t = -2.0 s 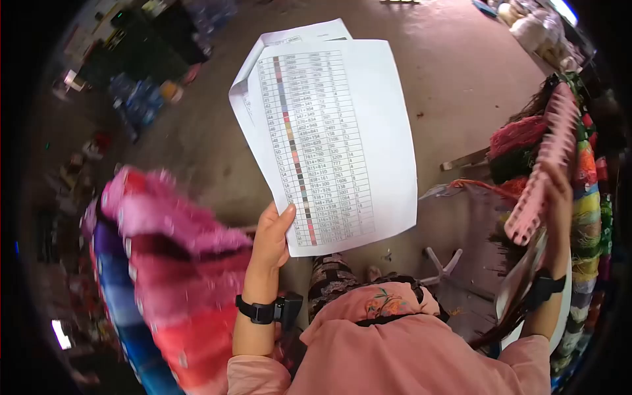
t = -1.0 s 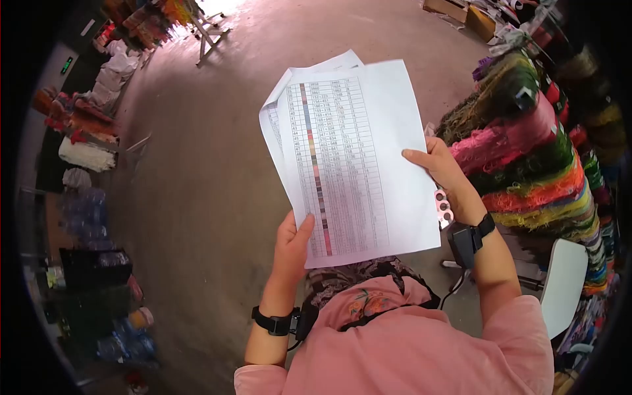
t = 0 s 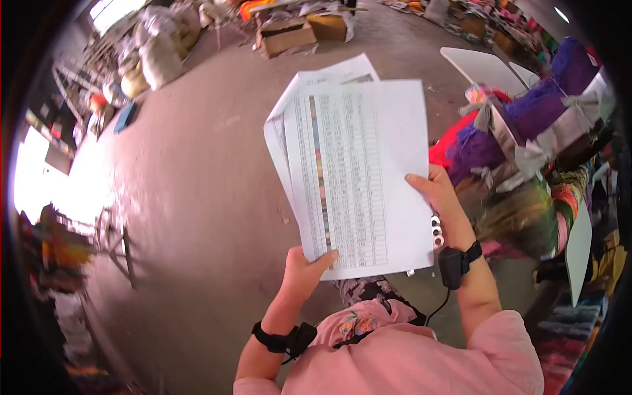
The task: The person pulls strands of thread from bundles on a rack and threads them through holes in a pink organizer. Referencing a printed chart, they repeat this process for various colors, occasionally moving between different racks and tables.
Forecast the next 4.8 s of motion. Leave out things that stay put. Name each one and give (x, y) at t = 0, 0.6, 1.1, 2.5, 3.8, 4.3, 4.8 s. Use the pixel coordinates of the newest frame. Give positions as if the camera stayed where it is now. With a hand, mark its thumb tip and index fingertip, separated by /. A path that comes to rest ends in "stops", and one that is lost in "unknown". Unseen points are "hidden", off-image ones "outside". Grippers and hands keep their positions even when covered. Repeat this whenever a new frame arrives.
printed color chart sheets: (355, 176) (375, 41) (465, 32) (498, 84) stops
pink thread organizer: (436, 222) (434, 92) (479, 63) (504, 75) (502, 91) stops
left hand: (334, 253)/(334, 249) (349, 66)/(349, 65) (447, 35)/(450, 36) (482, 67)/(481, 70) unknown
right hand: (409, 174)/(401, 169) (435, 89)/(445, 79) (468, 53)/(482, 60) (503, 68)/(511, 74) (500, 66)/(503, 65) stops

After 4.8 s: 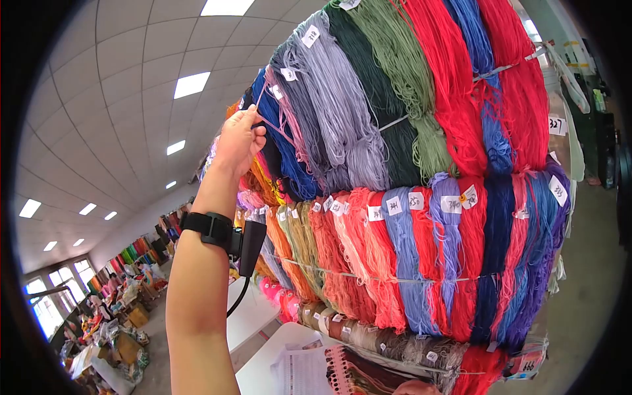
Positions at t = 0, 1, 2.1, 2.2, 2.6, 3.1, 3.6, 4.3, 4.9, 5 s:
pink thread organizer: (339, 373) (339, 373) (339, 373) (339, 373) (339, 373) (339, 373) (341, 387) stops
mauve pink thread strand: (261, 104) (175, 260) (196, 379) (214, 370) (300, 352) (381, 387) (401, 378) (410, 375) (405, 373) (405, 373)
left hand: (252, 105)/(257, 116) (160, 342)/(161, 343) outside outside (269, 390)/(273, 392) (321, 390)/(328, 390) (324, 381)/(330, 380) (329, 374)/(335, 374) stops
right hand: outside/(399, 393) outside (156, 347)/(159, 348) (178, 346)/(182, 347) (383, 313)/(379, 318) (387, 341)/(392, 337) (339, 372)/(341, 366) (339, 370)/(340, 365) (337, 371)/(335, 365) (336, 371)/(334, 365)

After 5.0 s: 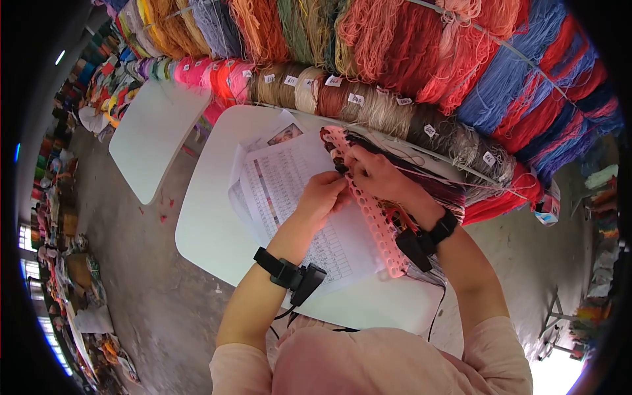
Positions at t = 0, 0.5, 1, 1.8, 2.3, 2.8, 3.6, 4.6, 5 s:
mauve pink thread strand: (430, 178) (425, 183) (269, 192) (264, 197) stops
left hand: (347, 180)/(350, 184) (322, 195)/(330, 181) (197, 201)/(202, 210) (278, 299)/(280, 288) (286, 299)/(291, 284) (287, 298)/(294, 281) (292, 292)/(294, 279) (578, 48)/(572, 40) (565, 36)/(561, 33)
right hand: (357, 175)/(352, 164) (363, 188)/(361, 174) (350, 205)/(348, 184) (353, 224)/(346, 196) (353, 223)/(345, 197) (354, 224)/(345, 198) (360, 234)/(357, 203) (363, 233)/(361, 205) (363, 235)/(362, 209)

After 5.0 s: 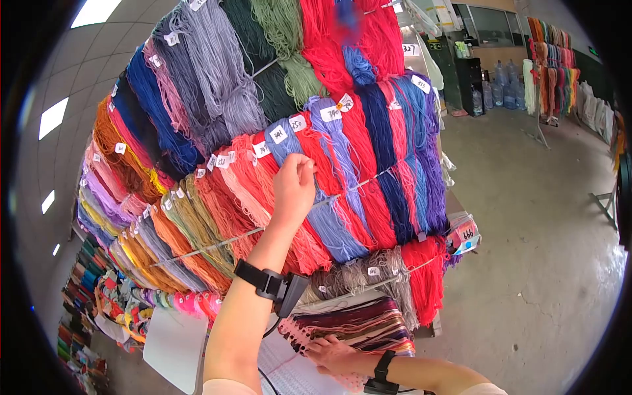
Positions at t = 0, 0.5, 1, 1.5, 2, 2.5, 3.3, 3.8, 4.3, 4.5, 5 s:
bright coral red thread strand: (316, 163) (275, 175) (190, 367) outside outside (248, 359) (333, 335) (339, 328) (341, 325) (340, 325) (324, 328)
left hand: (310, 162)/(309, 162) (254, 210)/(255, 212) outside outside outside outside (309, 365)/(312, 360) (306, 359)/(311, 351) (303, 350)/(308, 347) (304, 350)/(308, 347) (298, 353)/(301, 346)
right hand: (321, 368)/(311, 354) (320, 366)/(310, 352) (246, 383)/(232, 379) outside (101, 345)/(105, 349) (332, 166)/(327, 170) (309, 344)/(310, 341) (311, 343)/(310, 340) (309, 342)/(309, 340) (308, 343)/(308, 341) (316, 344)/(311, 341)

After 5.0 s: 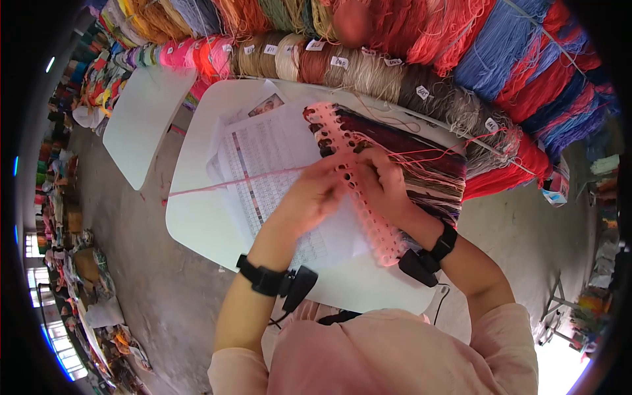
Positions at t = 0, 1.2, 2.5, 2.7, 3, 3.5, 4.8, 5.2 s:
pink thread organizer: (355, 185) (344, 193) (334, 195) (337, 196) (337, 196) (351, 192) (355, 184) (359, 187)
bright coral red thread strand: (415, 156) (427, 152) (247, 197) stops
left hand: (339, 171)/(347, 161) (330, 196)/(340, 191) (276, 282)/(279, 266) (275, 283)/(279, 266) (275, 283)/(279, 267) (278, 284)/(278, 276) unknown
right hand: (365, 168)/(362, 160) (358, 181)/(353, 170) (339, 196)/(336, 180) (340, 196)/(338, 178) (340, 196)/(338, 177) (346, 199)/(344, 168) (344, 200)/(345, 185) (347, 196)/(348, 187)

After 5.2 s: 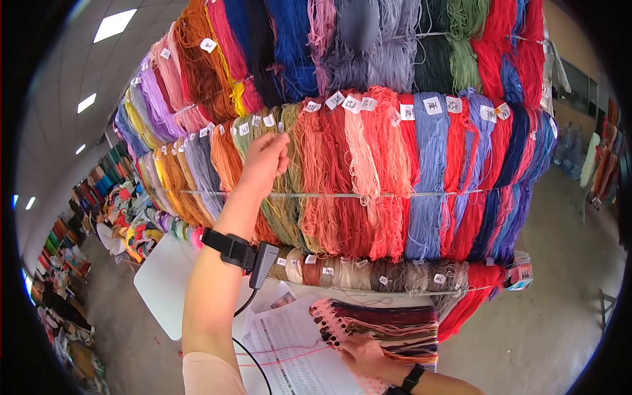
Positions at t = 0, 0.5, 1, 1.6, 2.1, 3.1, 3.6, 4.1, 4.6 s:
pink thread organizer: (348, 349) (349, 349) (342, 352) outside outside (360, 347) stops
salmon thread strand: (295, 131) (292, 126) (172, 290) outside (209, 383) (392, 330) (394, 329) (398, 328) (399, 328)
left hand: (287, 135)/(289, 142) (280, 129)/(280, 131) (117, 345)/(118, 341) outside (218, 379)/(227, 382) (336, 355)/(343, 351) (336, 352)/(340, 349) (340, 351)/(346, 348) (337, 351)/(341, 348)
right hand: (344, 355)/(344, 350) (345, 353)/(344, 349) (344, 352)/(345, 352) outside (169, 364)/(165, 374) (347, 346)/(346, 340) stops

